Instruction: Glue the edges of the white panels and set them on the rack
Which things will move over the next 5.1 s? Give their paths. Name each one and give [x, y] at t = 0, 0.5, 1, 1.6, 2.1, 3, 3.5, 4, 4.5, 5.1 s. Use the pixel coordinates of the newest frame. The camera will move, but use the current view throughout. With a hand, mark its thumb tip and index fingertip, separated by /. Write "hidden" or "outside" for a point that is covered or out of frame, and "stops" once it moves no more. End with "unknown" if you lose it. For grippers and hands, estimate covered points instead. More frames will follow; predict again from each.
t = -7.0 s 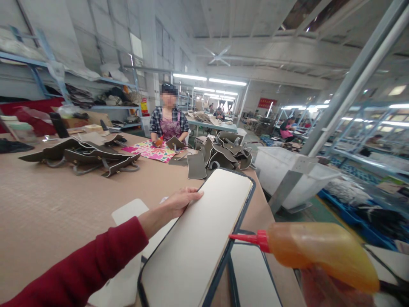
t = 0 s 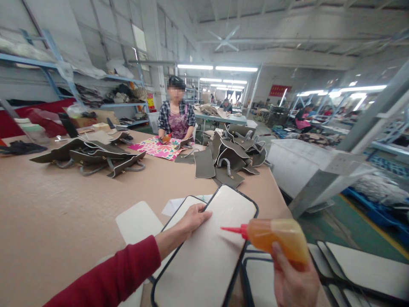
glue bottle with red nozzle: [275, 237] [283, 246] [262, 235] [293, 257] [331, 265] outside outside outside outside outside
white panel with dark trim: [206, 250] [203, 255] [207, 254] [200, 249] [195, 253] [190, 265] [209, 280] [213, 276] [207, 281] [218, 269]
left hand: [215, 215]/[213, 215] [212, 213]/[209, 213] [215, 213]/[212, 213] [206, 214]/[205, 216] [196, 225]/[194, 225] [189, 230]/[190, 223] [205, 243]/[202, 233] [210, 238]/[207, 229] [213, 229]/[210, 225] [222, 215]/[213, 209]
right hand: [273, 245]/[283, 237] [286, 256]/[293, 250] [260, 244]/[275, 233] [302, 260]/[298, 250] [339, 270]/[333, 259] outside outside outside outside outside

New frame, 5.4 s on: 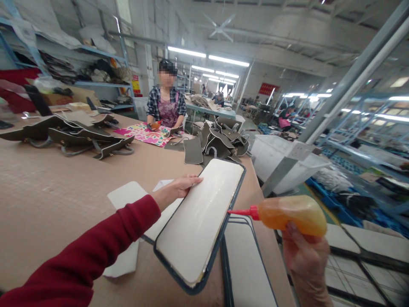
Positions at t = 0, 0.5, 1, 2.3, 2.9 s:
glue bottle with red nozzle: [289, 214] [271, 255] [284, 229] [273, 232] [283, 231]
white panel with dark trim: [202, 217] [202, 210] [201, 206] [199, 202] [198, 195]
left hand: [206, 180]/[200, 178] [201, 178]/[199, 177] [200, 176]/[198, 174] [195, 176]/[195, 174] [187, 175]/[186, 174]
right hand: [288, 221]/[297, 211] [278, 259]/[280, 235] [283, 236]/[289, 224] [274, 241]/[279, 229] [285, 234]/[292, 223]

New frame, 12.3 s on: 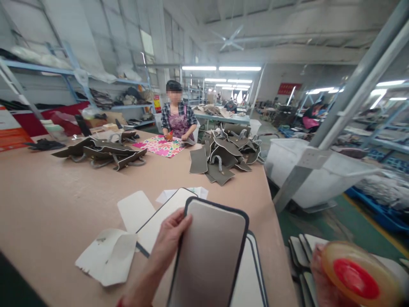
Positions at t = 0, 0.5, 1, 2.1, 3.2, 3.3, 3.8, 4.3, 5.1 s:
glue bottle with red nozzle: [334, 282] [327, 252] [276, 229] [280, 246] [284, 251] [283, 252] [285, 261] [298, 275] [288, 270]
white panel with dark trim: [208, 260] [141, 259] [142, 248] [134, 244] [131, 249] [131, 249] [130, 249] [130, 245] [128, 238]
left hand: [199, 225]/[201, 221] [197, 251]/[197, 256] [177, 256]/[180, 260] [169, 256]/[175, 258] [180, 218]/[184, 223] [180, 216]/[182, 222] [180, 211]/[184, 217] [180, 206]/[182, 211] [179, 188]/[182, 191]

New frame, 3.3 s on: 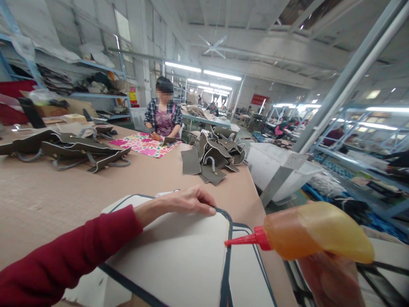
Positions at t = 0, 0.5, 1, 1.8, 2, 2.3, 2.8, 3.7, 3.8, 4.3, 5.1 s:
glue bottle with red nozzle: [313, 232] [316, 239] [320, 248] [319, 245] [318, 243] [311, 239] [315, 227] [303, 221] [301, 220] [291, 222] [290, 230]
white panel with dark trim: [169, 254] [168, 254] [166, 251] [161, 244] [172, 239] [180, 239] [195, 259] [198, 250] [198, 249] [195, 249] [192, 252]
left hand: [217, 215]/[213, 221] [213, 209]/[213, 216] [210, 205]/[209, 210] [203, 188]/[201, 191] [201, 186]/[198, 189] [200, 185]/[197, 189] [197, 207]/[189, 214] [194, 224]/[192, 205] [194, 224]/[192, 205] [192, 221]/[192, 204] [194, 217]/[196, 200]
right hand: [308, 239]/[316, 214] [305, 246]/[319, 215] [307, 258]/[312, 227] [310, 252]/[320, 236] [309, 247]/[326, 242] [301, 245]/[318, 238] [317, 232]/[314, 216] [301, 227]/[309, 218] [300, 226]/[307, 218] [290, 227]/[298, 218] [290, 237]/[297, 224]

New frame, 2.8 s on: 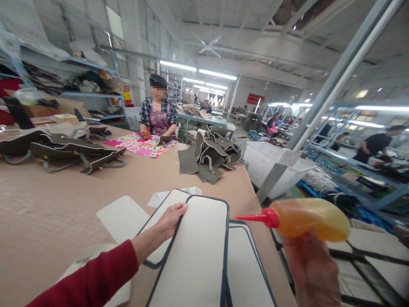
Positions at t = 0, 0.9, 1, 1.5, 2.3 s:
glue bottle with red nozzle: [307, 219] [296, 214] [294, 214] [285, 216] [284, 223]
white panel with dark trim: [194, 256] [196, 247] [196, 247] [193, 246] [190, 249]
left hand: [194, 205]/[187, 212] [192, 221]/[189, 204] [191, 221]/[189, 204] [190, 219]/[189, 203] [191, 214]/[193, 199]
right hand: [308, 223]/[306, 209] [294, 220]/[301, 211] [293, 219]/[300, 212] [283, 221]/[291, 212] [283, 229]/[290, 218]

